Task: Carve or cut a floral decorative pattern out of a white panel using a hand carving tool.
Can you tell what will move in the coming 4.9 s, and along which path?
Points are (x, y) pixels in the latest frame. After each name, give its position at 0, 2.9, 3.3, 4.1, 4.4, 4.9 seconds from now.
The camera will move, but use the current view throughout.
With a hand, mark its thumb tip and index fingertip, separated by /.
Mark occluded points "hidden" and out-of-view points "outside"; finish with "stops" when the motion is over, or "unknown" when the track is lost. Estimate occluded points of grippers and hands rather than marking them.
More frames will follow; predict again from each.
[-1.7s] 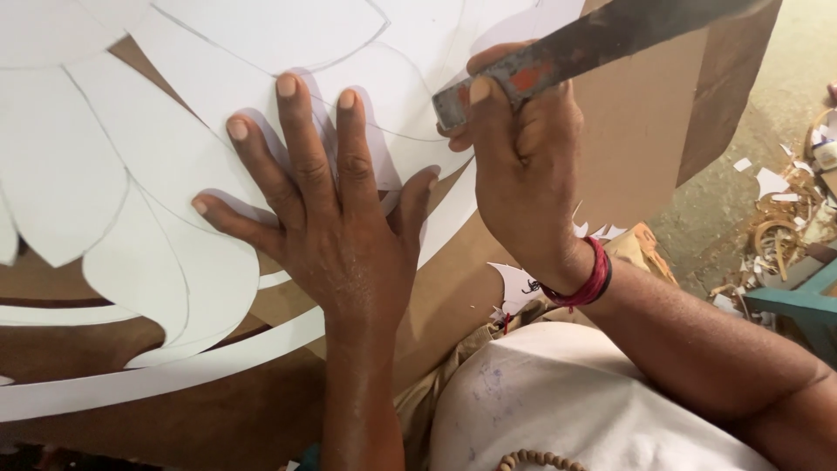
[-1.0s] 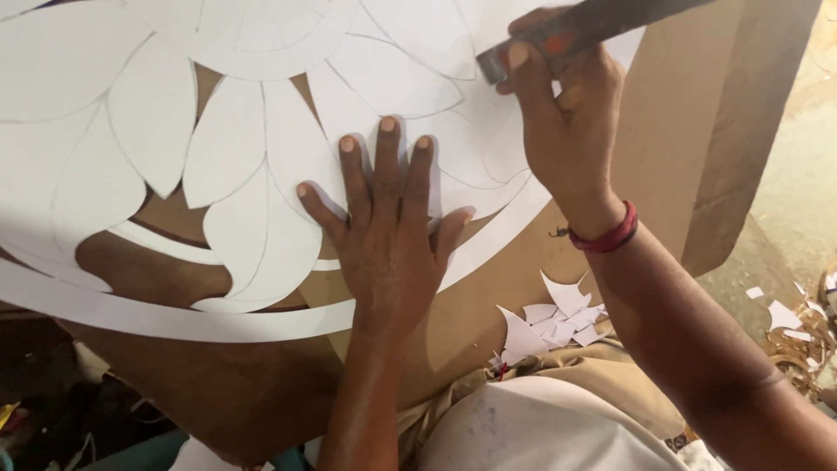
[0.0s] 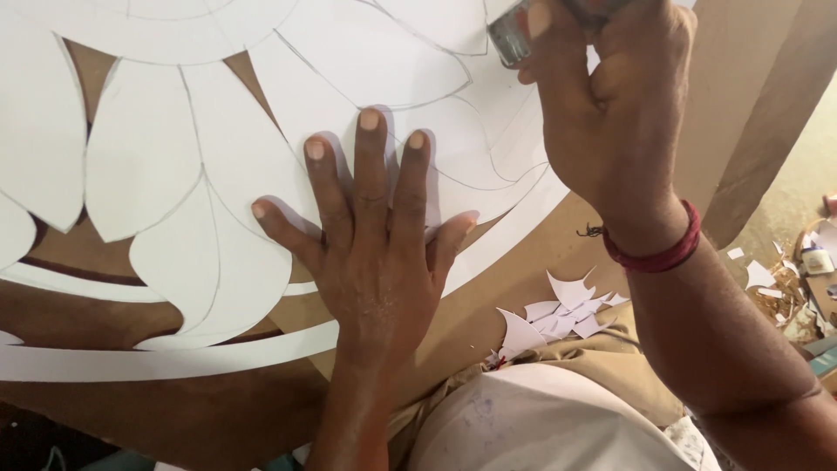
long flat metal carving knife: (530, 26) (477, 51) (488, 55) (447, 67) (460, 62) (462, 69)
left hand: (471, 216)/(414, 135) (461, 237)/(398, 154) (458, 239)/(397, 158) (458, 235)/(401, 155) (456, 228)/(399, 148) (452, 227)/(399, 149)
right hand: (568, 24)/(559, 8) (519, 54)/(511, 43) (512, 53)/(508, 43) (516, 53)/(487, 71) (541, 48)/(518, 67) (569, 32)/(552, 64)

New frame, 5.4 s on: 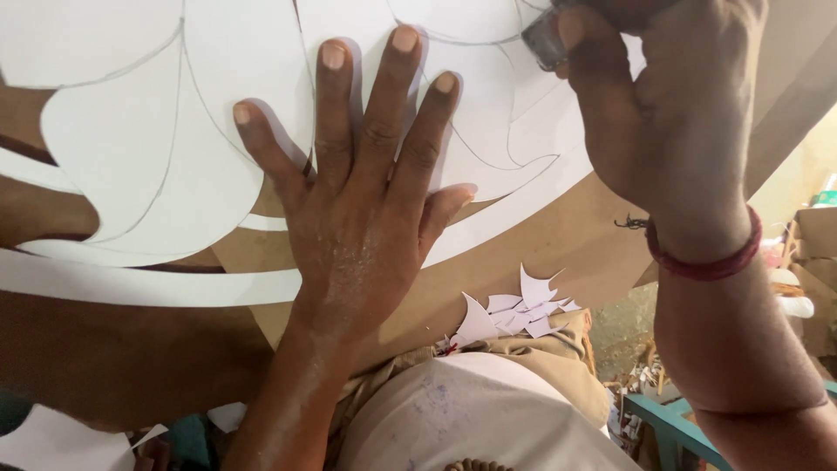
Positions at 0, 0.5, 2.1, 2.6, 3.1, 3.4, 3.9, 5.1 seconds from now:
long flat metal carving knife: (556, 29) (619, 16) hidden hidden (625, 43) (812, 84) (785, 85) (703, 257)
left hand: (482, 184)/(450, 84) (485, 195)/(451, 90) (472, 207)/(444, 88) (474, 208)/(446, 84) (479, 207)/(457, 101) (477, 212)/(465, 107) (488, 207)/(484, 100) (487, 207)/(463, 109)
right hand: (591, 19)/(577, 60) (592, 41)/(593, 34) unknown

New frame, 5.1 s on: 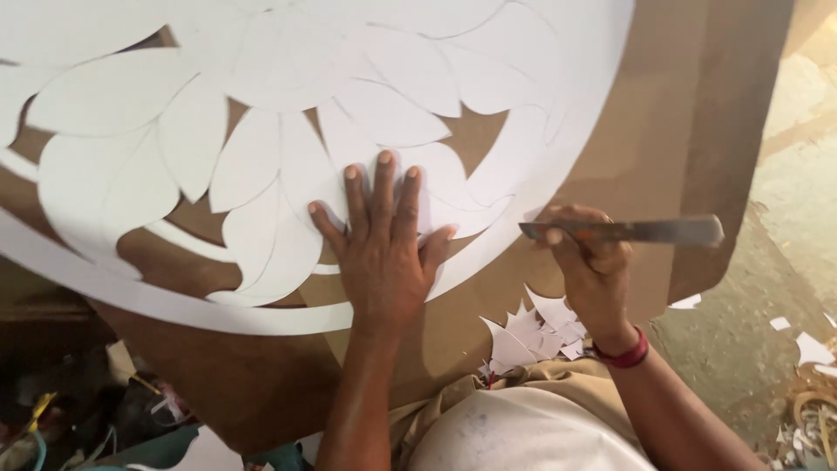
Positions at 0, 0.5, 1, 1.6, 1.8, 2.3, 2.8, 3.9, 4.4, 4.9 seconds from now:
long flat metal carving knife: (623, 232) (654, 199) (646, 217) (455, 67) (435, 78) (418, 83) (389, 93) (396, 104) (406, 107) (414, 108)
round white floral cut-out panel: (288, 92) (288, 103) (291, 129) (249, 178) stops
left hand: (452, 227)/(412, 169) (445, 239)/(409, 183) (397, 301)/(384, 245) (409, 233)/(352, 184) (405, 230)/(349, 182) (403, 226)/(351, 180) (403, 226)/(349, 179) (401, 227)/(351, 180) (400, 226)/(350, 179) (394, 228)/(349, 177)
right hand: (556, 231)/(555, 216) (584, 204)/(594, 200) (576, 225)/(581, 217) (395, 105)/(390, 96) (386, 112)/(382, 107) (386, 109)/(389, 110) (394, 109)/(387, 107) (382, 116)/(377, 122) (397, 125)/(383, 126) (401, 129)/(389, 134)

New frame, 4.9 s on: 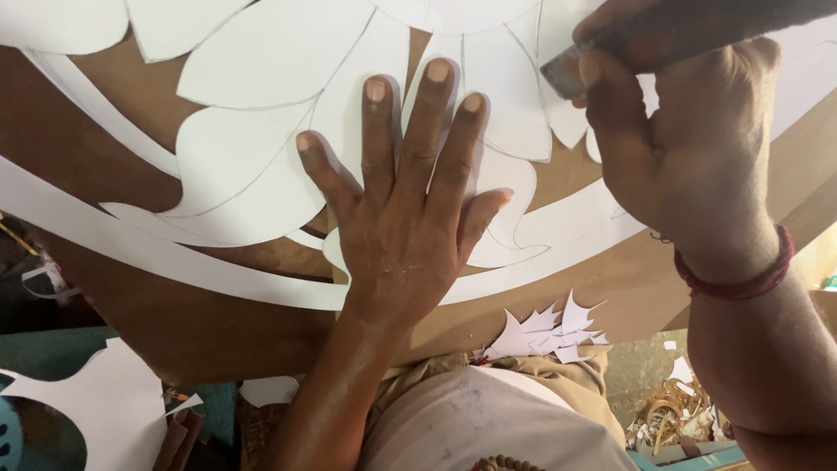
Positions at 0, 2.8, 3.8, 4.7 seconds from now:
long flat metal carving knife: (674, 29) hidden (663, 44) (701, 1)

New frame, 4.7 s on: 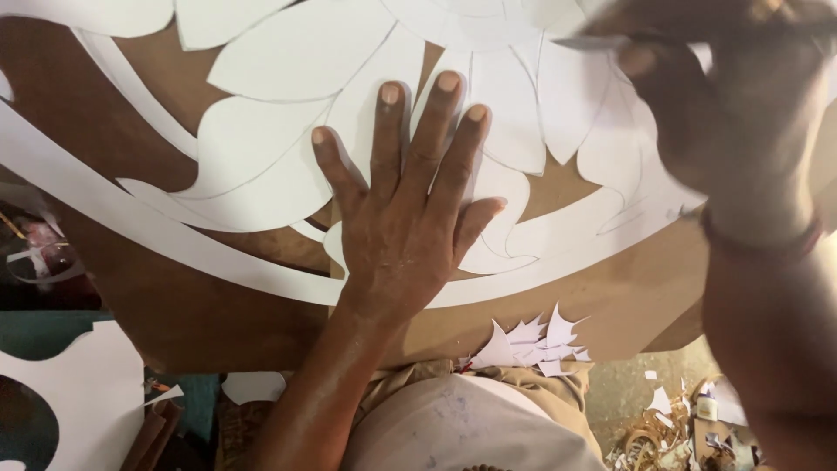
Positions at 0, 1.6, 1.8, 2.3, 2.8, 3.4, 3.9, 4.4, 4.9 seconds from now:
long flat metal carving knife: (680, 24) hidden hidden (575, 6) (726, 21) (726, 99) (716, 104) (682, 159) (759, 172)
round white floral cut-out panel: (399, 59) (399, 59) (399, 59) (399, 59) (399, 59) (399, 59) (399, 59) outside (555, 59)
left hand: (508, 197)/(477, 109) (508, 188)/(475, 97) (509, 189)/(476, 98) (513, 190)/(479, 101) (518, 199)/(483, 110) (538, 36)/(539, 38) (122, 225)/(31, 196) (15, 159)/outside outside

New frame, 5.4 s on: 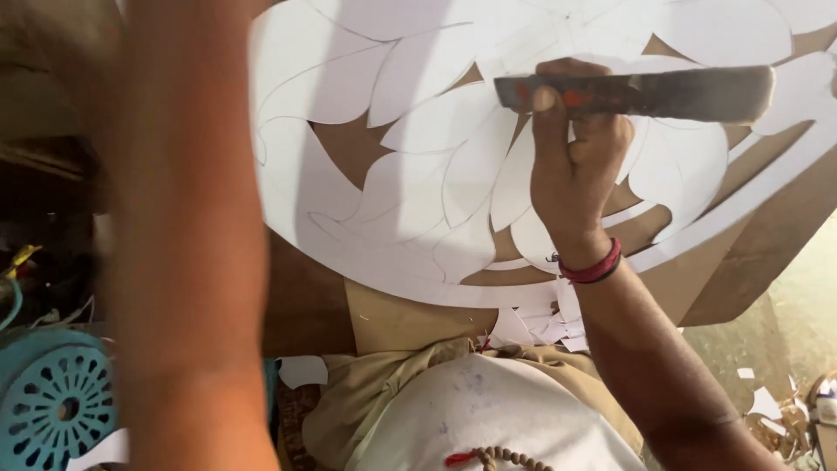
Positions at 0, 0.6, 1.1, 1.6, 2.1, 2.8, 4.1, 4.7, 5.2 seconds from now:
long flat metal carving knife: (637, 94) (654, 59) (625, 53) (597, 55) (593, 57) (632, 52) (619, 49) (687, 125) (666, 152)
round white floral cut-out panel: (530, 111) (481, 102) (481, 102) (481, 102) (481, 102) (481, 102) (481, 102) (558, 57) (575, 56)
left hand: (351, 57)/(316, 4) (479, 111)/(455, 32) (475, 113)/(453, 33) (476, 122)/(454, 33) (476, 123)/(453, 37) (479, 118)/(460, 38) (484, 113)/(465, 34) (487, 126)/(468, 40) (265, 182)/(183, 122)
right hand: (545, 87)/(544, 81) (562, 64)/(561, 55) (565, 64)/(572, 65) (563, 75)/(556, 73) (558, 78)/(546, 79) (553, 71)/(551, 63) (557, 58)/(557, 47) (597, 121)/(596, 107) (583, 136)/(583, 121)

